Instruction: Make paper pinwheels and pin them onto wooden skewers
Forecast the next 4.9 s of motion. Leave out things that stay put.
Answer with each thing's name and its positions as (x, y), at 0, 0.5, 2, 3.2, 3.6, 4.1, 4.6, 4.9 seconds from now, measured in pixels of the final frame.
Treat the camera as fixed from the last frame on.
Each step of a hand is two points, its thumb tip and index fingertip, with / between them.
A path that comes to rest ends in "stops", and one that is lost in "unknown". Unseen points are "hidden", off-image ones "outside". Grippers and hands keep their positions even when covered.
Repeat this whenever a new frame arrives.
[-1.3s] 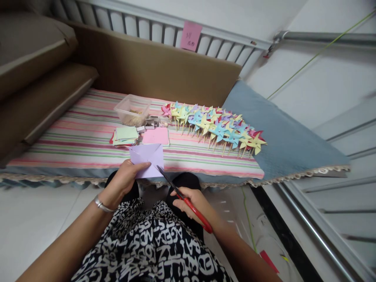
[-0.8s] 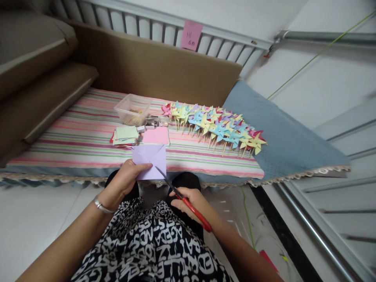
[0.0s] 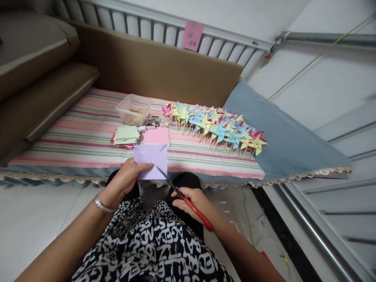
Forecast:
lavender paper square: (151, 162) (152, 162) (151, 160) (152, 161) (152, 162) (150, 161) (160, 182) (161, 169)
red-handled scissors: (182, 195) (182, 195) (183, 170) (184, 195) (183, 195) (183, 199) (186, 168) (184, 162)
left hand: (155, 165)/(154, 159) (156, 165)/(155, 160) (154, 160)/(152, 155) (156, 162)/(154, 157) (155, 163)/(153, 159) (152, 162)/(151, 158) (162, 182)/(164, 179) (154, 163)/(157, 162)
right hand: (173, 202)/(172, 200) (179, 203)/(175, 198) (171, 174)/(173, 163) (174, 201)/(173, 200) (175, 202)/(174, 202) (184, 207)/(177, 203) (178, 177)/(177, 163) (173, 169)/(174, 157)

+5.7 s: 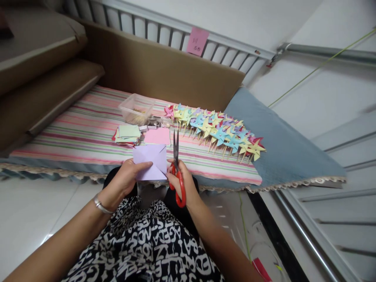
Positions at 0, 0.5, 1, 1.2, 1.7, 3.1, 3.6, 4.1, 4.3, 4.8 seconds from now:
lavender paper square: (150, 162) (142, 160) (144, 161) (145, 161) (146, 161) (144, 168) (157, 176) (155, 164) (153, 163) (145, 162)
red-handled scissors: (177, 168) (181, 198) (178, 197) (179, 197) (179, 198) (198, 199) (177, 165) (178, 163) (179, 163) (186, 188)
left hand: (154, 163)/(153, 158) (146, 161)/(145, 156) (148, 163)/(147, 158) (149, 163)/(148, 158) (150, 163)/(149, 158) (147, 168)/(147, 165) (157, 172)/(158, 172) (160, 166)/(160, 154) (158, 165)/(158, 154) (149, 165)/(148, 159)
right hand: (166, 174)/(168, 162) (171, 204)/(169, 200) (169, 204)/(168, 202) (169, 204)/(168, 202) (170, 204)/(169, 202) (191, 199)/(186, 191) (168, 172)/(167, 159) (166, 166)/(170, 156) (166, 167)/(170, 156) (174, 192)/(172, 185)

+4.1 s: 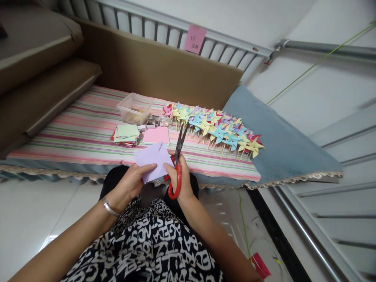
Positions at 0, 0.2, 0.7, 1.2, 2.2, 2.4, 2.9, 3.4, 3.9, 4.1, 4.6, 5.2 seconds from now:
lavender paper square: (154, 163) (152, 162) (144, 161) (143, 161) (146, 163) (146, 162) (147, 163) (143, 161) (135, 157) (130, 155) (126, 156) (128, 143)
red-handled scissors: (177, 161) (177, 161) (185, 186) (181, 198) (181, 197) (181, 197) (181, 198) (181, 199) (190, 169) (183, 157) (179, 146) (178, 148)
left hand: (159, 164)/(159, 153) (157, 164)/(157, 153) (148, 164)/(147, 157) (147, 164)/(146, 158) (150, 164)/(149, 157) (150, 164)/(149, 157) (151, 166)/(150, 159) (146, 164)/(146, 158) (135, 157)/(138, 153) (129, 156)/(131, 152) (126, 157)/(127, 150) (127, 146)/(130, 142)
right hand: (165, 164)/(169, 154) (165, 165)/(168, 154) (173, 189)/(171, 183) (172, 205)/(171, 204) (171, 204)/(170, 203) (171, 203)/(171, 203) (172, 205)/(172, 205) (177, 206)/(176, 202) (184, 172)/(184, 163) (178, 160)/(180, 152) (180, 150)/(179, 143) (142, 161)/(141, 160)

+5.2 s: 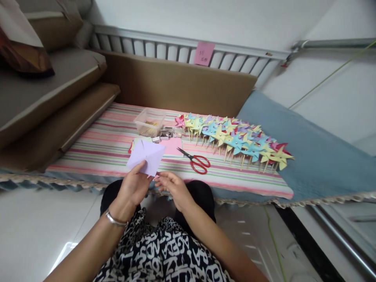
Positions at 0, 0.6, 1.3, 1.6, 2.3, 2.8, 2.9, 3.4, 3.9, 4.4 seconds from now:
lavender paper square: (146, 158) (152, 164) (155, 167) (159, 165) (160, 168) (160, 170) (160, 170) (160, 169) (160, 176) (164, 180)
left hand: (146, 161)/(148, 157) (153, 164)/(152, 161) (158, 169)/(155, 165) (159, 169)/(156, 167) (162, 173)/(160, 172) (161, 175)/(158, 170) (161, 175)/(158, 170) (165, 177)/(161, 168) (162, 179)/(158, 171) (166, 182)/(164, 173)
right hand: (160, 177)/(158, 174) (160, 179)/(162, 182) (168, 187)/(158, 182) (166, 186)/(161, 186) (165, 176)/(164, 178) (165, 175)/(166, 177) (165, 175)/(166, 177) (165, 175)/(166, 177) (169, 173)/(172, 160) (165, 179)/(167, 163)

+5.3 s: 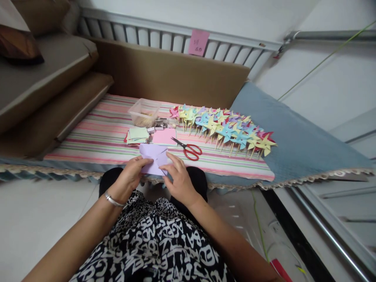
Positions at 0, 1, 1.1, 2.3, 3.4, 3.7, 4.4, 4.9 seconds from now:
lavender paper square: (154, 160) (157, 161) (158, 161) (167, 172) (158, 157) (157, 160) (158, 162) (159, 164)
left hand: (156, 160)/(153, 159) (159, 165)/(157, 165) (159, 165)/(157, 165) (166, 173)/(166, 172) (158, 157)/(156, 156) (157, 160)/(155, 159) (158, 164)/(156, 163) (161, 166)/(160, 165)
right hand: (167, 175)/(160, 169) (160, 165)/(161, 166) (161, 165)/(161, 166) (166, 172)/(163, 156) (173, 164)/(171, 154) (169, 171)/(164, 167) (163, 170)/(162, 170) (163, 166)/(162, 167)

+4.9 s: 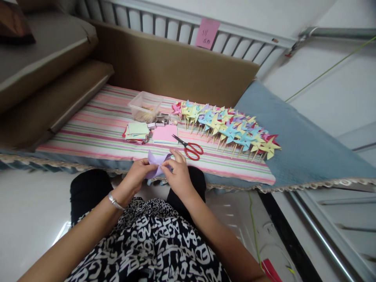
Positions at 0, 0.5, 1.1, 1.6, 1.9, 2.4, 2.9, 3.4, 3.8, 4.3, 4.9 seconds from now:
lavender paper square: (158, 164) (159, 164) (164, 173) (165, 161) (161, 157) (153, 156) (153, 156) (156, 159) stops
left hand: (160, 166)/(159, 164) (162, 166)/(160, 166) (164, 173)/(163, 171) (166, 160)/(166, 158) (163, 156)/(163, 154) (155, 155)/(154, 153) (155, 156)/(154, 154) (157, 159)/(156, 157) (162, 163)/(162, 160) (163, 163)/(162, 161) (161, 161)/(159, 159)
right hand: (162, 166)/(161, 167) (162, 166)/(162, 168) (166, 172)/(159, 157) (167, 159)/(168, 150) (162, 155)/(164, 147) (166, 166)/(165, 153) (168, 169)/(158, 161) (163, 165)/(161, 165) (162, 163)/(162, 165) (164, 163)/(164, 165) (163, 160)/(163, 159)

